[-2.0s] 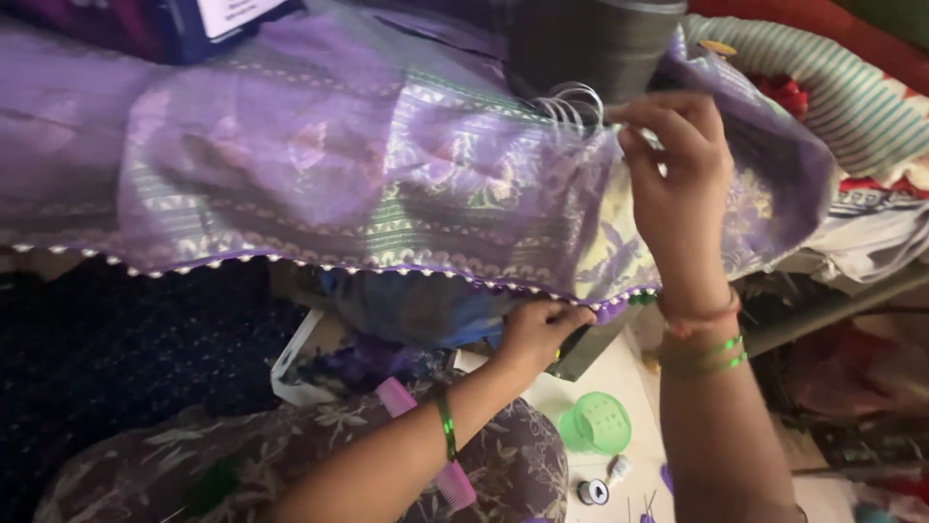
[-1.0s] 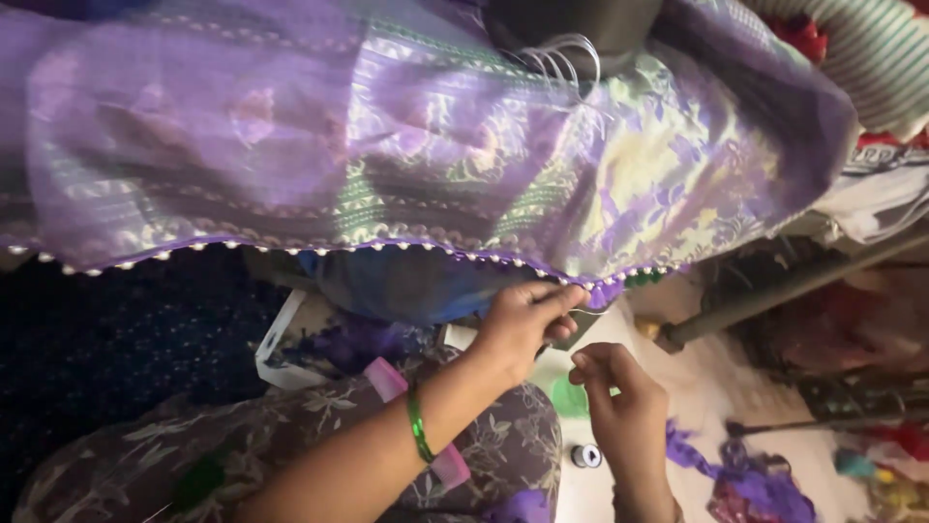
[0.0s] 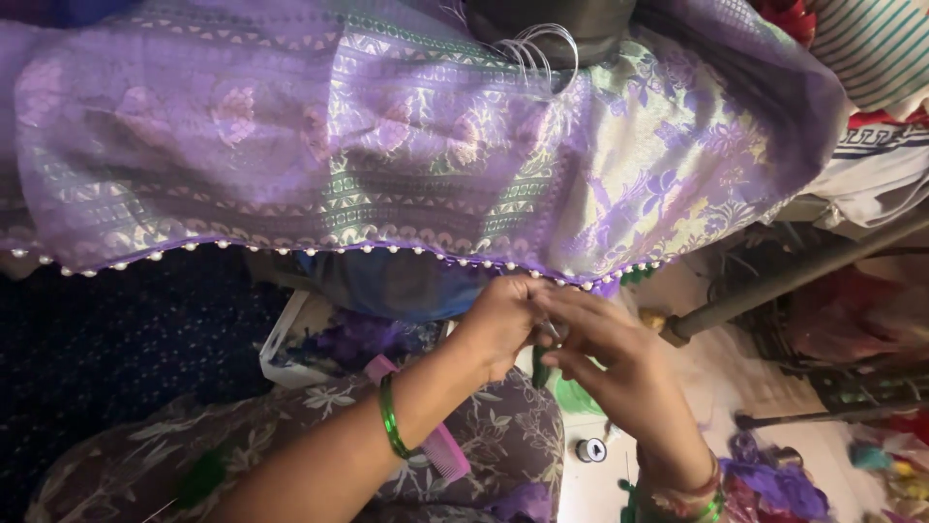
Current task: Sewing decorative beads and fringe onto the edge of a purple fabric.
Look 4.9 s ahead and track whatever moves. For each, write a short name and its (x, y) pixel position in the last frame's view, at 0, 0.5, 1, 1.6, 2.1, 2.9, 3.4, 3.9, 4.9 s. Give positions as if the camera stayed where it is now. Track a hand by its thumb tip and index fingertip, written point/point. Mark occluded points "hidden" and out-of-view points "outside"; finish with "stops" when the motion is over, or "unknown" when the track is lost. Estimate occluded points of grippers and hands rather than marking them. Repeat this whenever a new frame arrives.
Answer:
purple brocade fabric with beaded edge: (383, 131) (383, 133) (384, 136) (396, 138) (385, 141) (388, 136) (394, 142) (385, 142) (402, 147)
dark green thread skein with needle: (541, 363) (541, 363) (541, 363) (541, 363) (520, 349) (499, 334) (486, 303) (503, 303) (519, 303)
short silver thread strand: (553, 330) (542, 324) hidden hidden (525, 256) (533, 274) hidden hidden hidden
left hand: (560, 299)/(572, 305) (550, 275)/(560, 280) (551, 279)/(560, 282) (558, 292)/(557, 294) (536, 294)/(538, 289) (529, 291)/(532, 291) (524, 298)/(521, 283) (523, 294)/(526, 290) (537, 298)/(533, 290)
right hand: (556, 352)/(550, 299) (599, 378)/(599, 357) (624, 392)/(622, 369) (592, 356)/(581, 323) (541, 285)/(527, 275) (544, 280)/(536, 264) (569, 316)/(543, 307) (520, 269)/(509, 257) (543, 268)/(532, 257)

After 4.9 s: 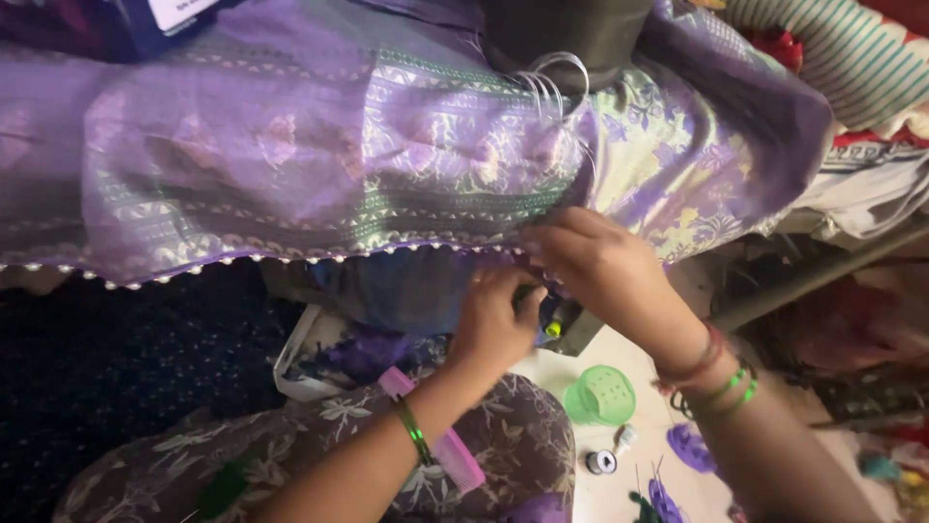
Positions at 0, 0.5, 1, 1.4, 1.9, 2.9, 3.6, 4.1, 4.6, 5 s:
dark green thread skein with needle: (525, 296) (553, 326) (554, 313) (546, 308) (571, 312) stops
short silver thread strand: hidden hidden (560, 282) (561, 274) (565, 284) (557, 294) (575, 300) (587, 288) stops
left hand: (542, 293)/(538, 286) (564, 304)/(553, 293) (554, 290)/(546, 284) (551, 276)/(545, 273) (540, 279)/(539, 281) (541, 302)/(544, 302) (567, 313)/(564, 311) (576, 287)/(577, 285) (555, 275)/(551, 280) (564, 280)/(559, 277)
right hand: (547, 261)/(537, 251) (578, 287)/(573, 285) (573, 286)/(568, 286) (573, 288)/(570, 284) (593, 297)/(594, 284) (587, 303)/(589, 292) (580, 309)/(576, 311) (590, 300)/(595, 293) (604, 295)/(607, 283) (609, 296)/(614, 284)

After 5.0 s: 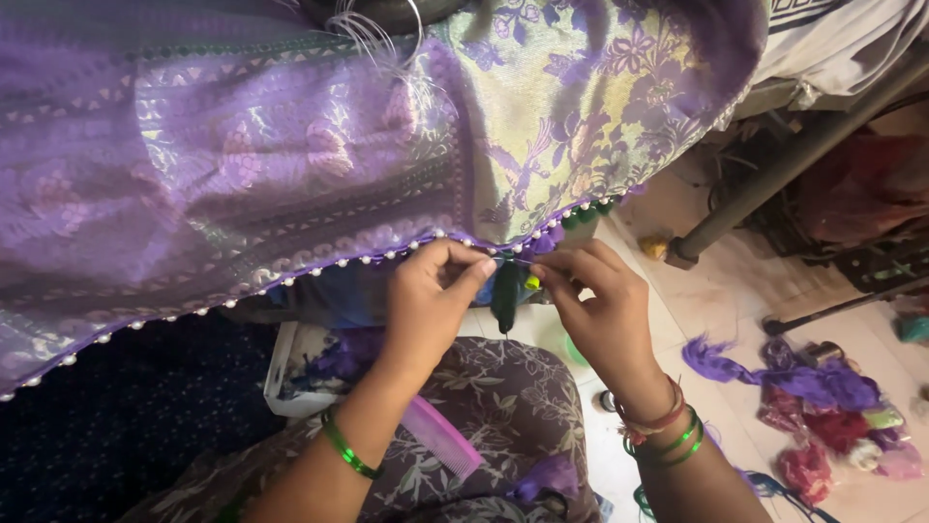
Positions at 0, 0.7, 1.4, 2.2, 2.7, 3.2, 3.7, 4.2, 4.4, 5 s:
short silver thread strand: (512, 261) (511, 259) (517, 277) (507, 283) (502, 285) (510, 286) (513, 284) (516, 281) (517, 280) (500, 274)
left hand: (489, 266)/(484, 263) (485, 264)/(481, 260) (508, 295)/(510, 282) (489, 292)/(488, 280) (498, 295)/(498, 292) (502, 296)/(498, 289) (509, 304)/(504, 299) (488, 282)/(515, 259) (485, 292)/(497, 271) (481, 264)/(471, 267)
right hand: (538, 273)/(540, 259) (530, 270)/(534, 258) (535, 297)/(525, 281) (511, 285)/(498, 270) (513, 296)/(508, 279) (540, 280)/(537, 267) (522, 269)/(526, 260) (523, 299)/(526, 290) (533, 294)/(536, 281) (539, 293)/(509, 281)

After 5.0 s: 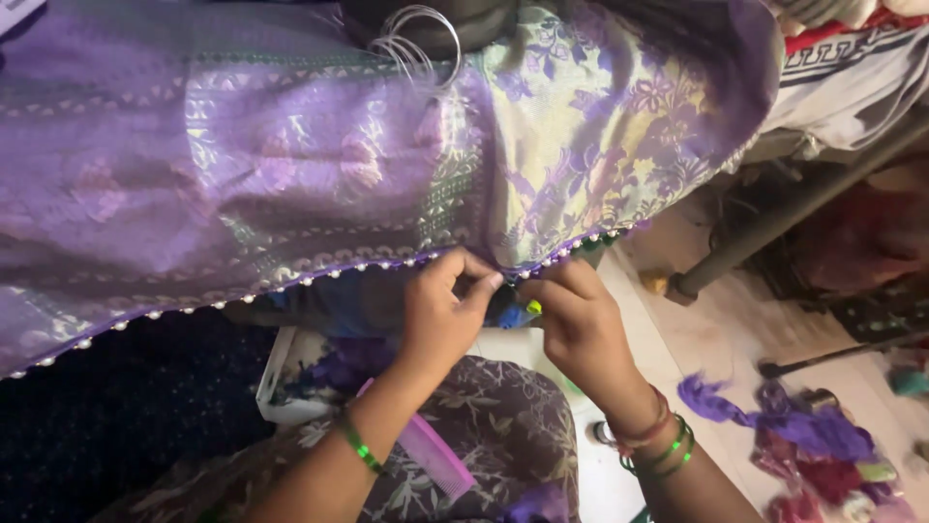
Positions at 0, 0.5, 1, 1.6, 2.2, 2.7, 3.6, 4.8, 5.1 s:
short silver thread strand: (512, 283) (509, 279) (505, 274) (507, 277) (537, 297) (521, 296) (496, 284) (497, 256) (502, 255)
left hand: (494, 273)/(485, 275) (518, 296)/(520, 285) (497, 285)/(498, 286) (495, 292)/(488, 288) (504, 305)/(503, 296) (513, 308)/(508, 298) (477, 274)/(474, 276) (492, 277)/(489, 276) (499, 278)/(495, 278)
right hand: (549, 305)/(522, 290) (543, 301)/(539, 290) (513, 287)/(515, 271) (525, 290)/(521, 278) (557, 306)/(558, 284) (525, 311)/(530, 296) (521, 291)/(526, 289) outside/(555, 495) outside/(531, 521)

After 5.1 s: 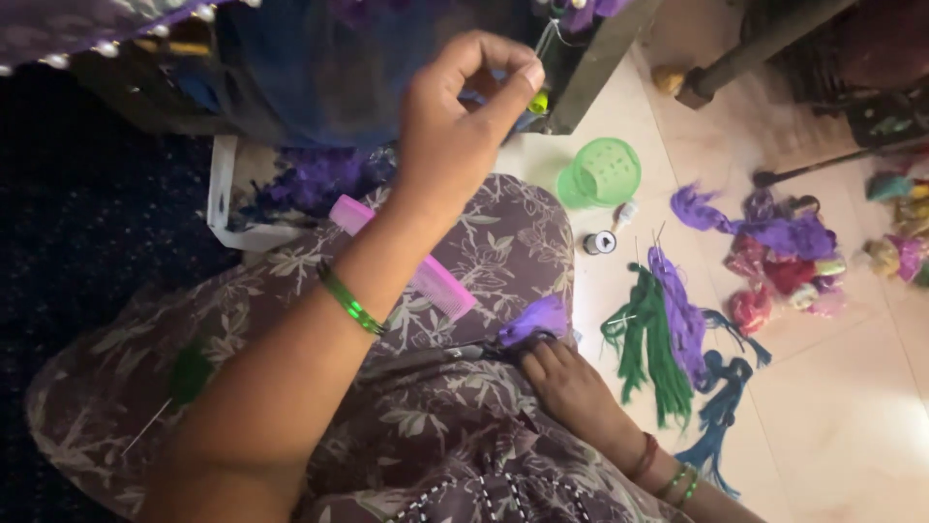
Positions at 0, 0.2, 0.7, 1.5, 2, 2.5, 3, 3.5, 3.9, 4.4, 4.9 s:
dark green thread skein with needle: (551, 160) (551, 160) (551, 160) (551, 160) (551, 160) (519, 127) (514, 104) (495, 119) (431, 266) (376, 298) (256, 227)
black-handled scissors: (486, 350) (539, 358) (615, 323) (617, 197) (675, 203) (693, 141) (634, 93) (634, 123) (546, 364) (508, 367) hidden
short silver thread strand: (547, 38) (555, 40) (528, 46) (491, 62) hidden hidden hidden hidden hidden hidden hidden
left hand: (539, 77)/(532, 77) (541, 74)/(533, 73) (513, 63)/(507, 64) (485, 82)/(480, 77) (522, 36)/(516, 12) (529, 72)/(539, 77) (525, 86)/(532, 87) (504, 94)/(510, 100) (422, 252)/(437, 255) (364, 297)/(382, 299) (248, 245)/(241, 221)
right hand: (545, 387)/(533, 361) (597, 388)/(589, 364) (646, 395)/(640, 372) (651, 279)/(653, 268) (684, 283)/(714, 270) (715, 232)/(748, 188) (658, 187)/(681, 102) (649, 196)/(672, 150) (584, 354)/(555, 328) (456, 253)/(443, 245) (400, 188)/(376, 163)

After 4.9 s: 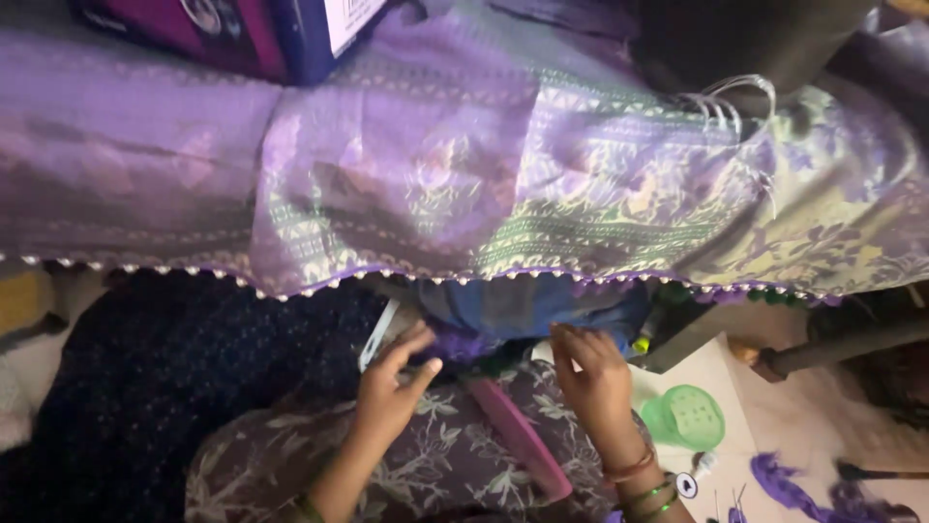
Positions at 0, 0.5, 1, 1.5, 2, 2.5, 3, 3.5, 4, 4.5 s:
purple brocade fabric with beaded edge: (559, 171) (559, 171) (608, 210) (543, 206) (527, 201) (509, 160) (509, 160) (523, 152) (531, 148) (535, 142)
dark green thread skein with needle: (501, 357) (724, 359) (785, 262) (850, 156) (921, 42) (736, 470) (796, 441) (788, 434) (793, 395) (759, 308)
black stone mortar: (740, 41) (740, 41) (754, 4) (738, 7) (761, 9) (680, 52) stops
bundle of looped silver threads: (730, 110) (730, 110) (700, 107) (671, 103) (643, 100) (621, 59) stops
left hand: (434, 363)/(431, 343) (504, 250)/(502, 238) (745, 129)/(759, 132) (653, 125)/(678, 117) (603, 145)/(670, 89) (595, 411)/(609, 402) (575, 448)/(569, 441) (678, 282)/(677, 277) (665, 274)/(660, 268) (666, 303)/(670, 296)
right hand: (563, 354)/(555, 332) (826, 259)/(808, 268) outside outside outside (698, 459)/(698, 440) (895, 429)/(886, 422) (782, 439)/(781, 428) (716, 386)/(714, 385) (682, 314)/(679, 307)

